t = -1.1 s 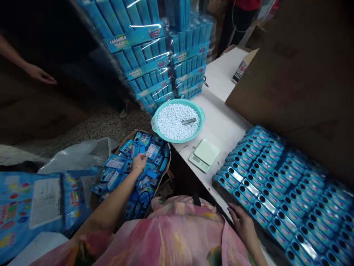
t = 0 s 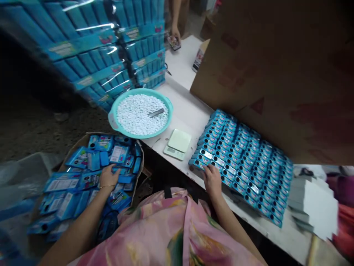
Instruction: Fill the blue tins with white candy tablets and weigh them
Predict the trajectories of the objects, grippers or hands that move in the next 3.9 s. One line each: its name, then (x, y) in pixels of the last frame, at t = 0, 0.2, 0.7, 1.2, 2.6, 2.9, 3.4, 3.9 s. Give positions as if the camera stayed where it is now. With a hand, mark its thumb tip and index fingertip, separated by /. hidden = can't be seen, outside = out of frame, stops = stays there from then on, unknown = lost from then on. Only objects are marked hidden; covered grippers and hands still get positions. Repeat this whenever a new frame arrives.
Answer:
blue candy tin: (196, 164) (197, 163) (194, 172) (196, 171) stops
left hand: (121, 169)/(117, 165) (137, 159)/(136, 157) (174, 163)/(177, 156) (178, 164)/(179, 160) (151, 175)/(151, 173) (149, 176)/(149, 175) stops
right hand: (203, 173)/(202, 167) (199, 169)/(198, 164) (199, 179)/(198, 179) (199, 178)/(198, 178) (198, 176)/(198, 177) stops

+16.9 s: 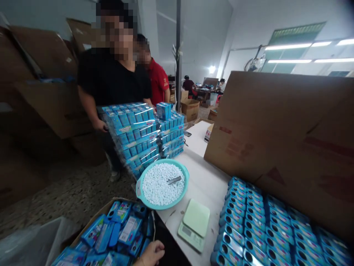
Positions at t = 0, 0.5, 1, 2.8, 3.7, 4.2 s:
narrow metal scoop: (174, 180) (174, 180) (174, 180) (179, 178) (171, 183) (168, 175)
blue candy tin: (130, 230) (130, 230) (137, 224) (138, 220) (149, 186) (154, 182)
left hand: (166, 251)/(164, 249) (170, 236)/(171, 234) (140, 232)/(133, 222) (140, 217)/(138, 213) (150, 184)/(147, 181) (159, 184)/(155, 177)

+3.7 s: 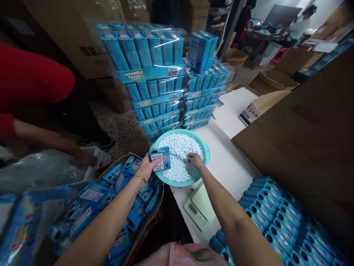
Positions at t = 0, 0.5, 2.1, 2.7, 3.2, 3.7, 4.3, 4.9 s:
blue candy tin: (160, 159) (167, 155) (165, 154) (171, 156) (166, 158) (161, 157) (170, 157) (161, 155)
left hand: (162, 158)/(159, 152) (173, 159)/(168, 150) (168, 159)/(164, 150) (175, 161)/(173, 151) (168, 155)/(164, 150) (163, 159)/(159, 152) (174, 162)/(172, 152) (164, 158)/(158, 150)
right hand: (188, 157)/(186, 159) (194, 152)/(193, 153) (196, 152)/(194, 154) (191, 150)/(190, 146) (187, 162)/(183, 159) (197, 156)/(193, 155) (192, 151)/(191, 146) (190, 162)/(187, 161)

